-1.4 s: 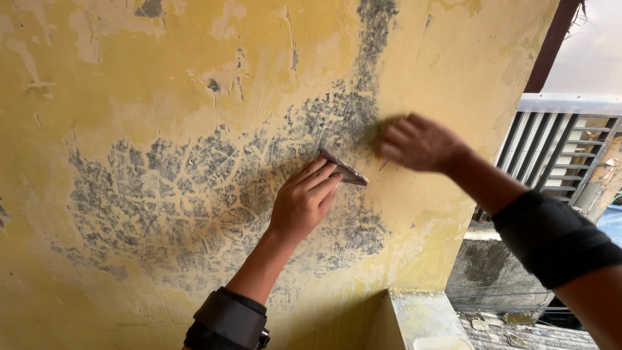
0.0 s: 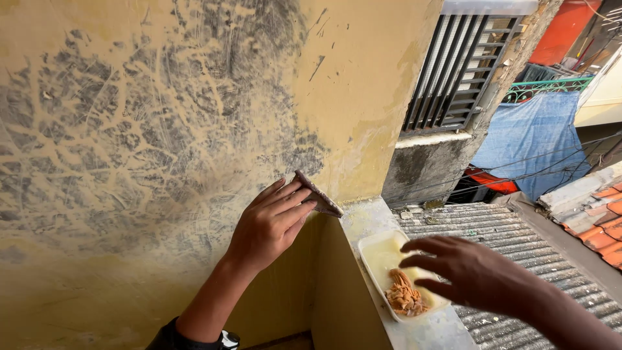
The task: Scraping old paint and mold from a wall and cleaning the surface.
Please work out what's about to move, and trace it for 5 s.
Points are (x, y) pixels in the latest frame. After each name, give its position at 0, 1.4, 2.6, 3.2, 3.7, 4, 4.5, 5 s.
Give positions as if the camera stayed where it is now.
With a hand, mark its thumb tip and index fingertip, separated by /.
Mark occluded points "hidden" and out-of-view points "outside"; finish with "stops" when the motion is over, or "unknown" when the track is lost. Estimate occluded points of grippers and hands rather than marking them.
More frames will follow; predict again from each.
folded sandpaper piece: (318, 193) (306, 99) (306, 85) (288, 111) (307, 76) (305, 82) (301, 86) (298, 88)
left hand: (304, 216)/(310, 203) (247, 132)/(252, 109) (261, 91)/(257, 56) (265, 81)/(261, 46) (266, 77)/(261, 40) (267, 75)/(265, 33) stops
right hand: (413, 284)/(396, 264) (314, 121)/(309, 101) (313, 106)/(307, 101) (309, 116)/(300, 110) (315, 97)/(300, 84) (315, 101)/(307, 92) (307, 104)/(301, 101) (305, 108)/(298, 99)

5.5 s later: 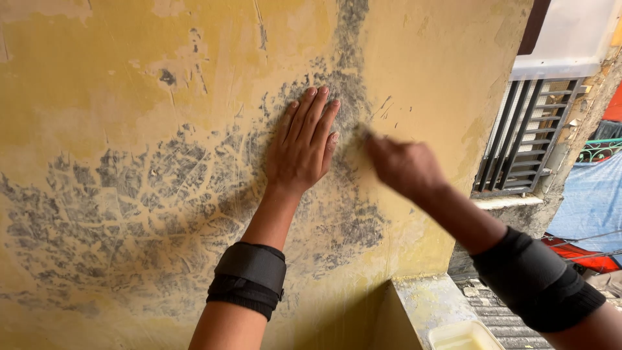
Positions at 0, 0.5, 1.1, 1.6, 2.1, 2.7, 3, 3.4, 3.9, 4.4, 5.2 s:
folded sandpaper piece: (364, 134) (354, 161) (350, 159) (380, 135) (389, 98) (358, 240) (363, 245) (364, 244) (397, 98) (370, 138) (366, 174)
left hand: (333, 130)/(334, 97) (336, 135)/(337, 102) (333, 134)/(332, 103) (331, 131)/(330, 101) (322, 126)/(321, 95) (323, 143)/(325, 110) (328, 144)/(328, 112) (328, 146)/(325, 113) (327, 145)/(324, 113) (328, 145)/(324, 111) (334, 150)/(329, 112)
right hand: (370, 152)/(355, 141) (366, 168)/(360, 160) (363, 166)/(363, 163) (380, 147)/(389, 142) (380, 104)/(386, 109) (356, 248)/(358, 242) (353, 259)/(359, 245) (349, 259)/(359, 245) (396, 134)/(401, 100) (383, 149)/(383, 144) (367, 208)/(366, 180)

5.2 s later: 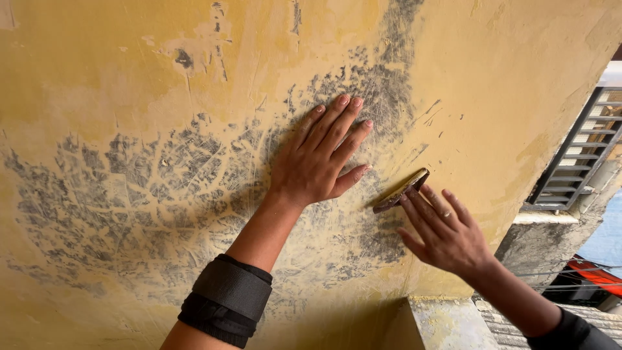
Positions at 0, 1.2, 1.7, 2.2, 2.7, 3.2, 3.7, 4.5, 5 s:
folded sandpaper piece: (401, 191) (432, 149) (395, 173) (421, 147) (412, 158) (407, 157) (383, 189) (387, 186) (394, 176)
right hand: (398, 230)/(400, 199) (407, 210)/(410, 166) (399, 194)/(390, 178) (431, 165)/(420, 167) (411, 177)/(405, 173) (418, 172)/(402, 161) (405, 183)/(396, 178) (409, 186)/(401, 181) (413, 179)/(406, 173)

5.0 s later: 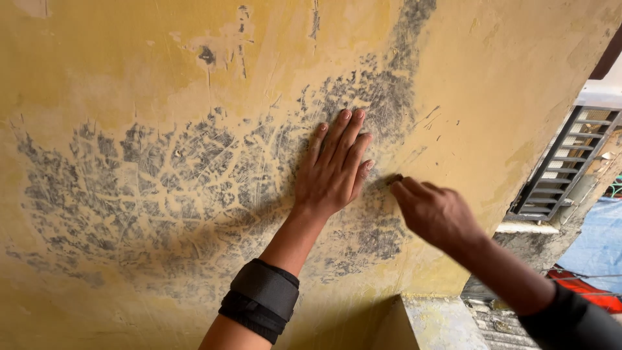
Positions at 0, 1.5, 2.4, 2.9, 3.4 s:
folded sandpaper piece: (394, 180) (393, 173) (391, 192) (386, 194) (497, 197)
right hand: (412, 183)/(405, 177) (407, 182)/(395, 174) (408, 190)/(395, 184) (405, 192)/(395, 187) (517, 192)/(503, 197)

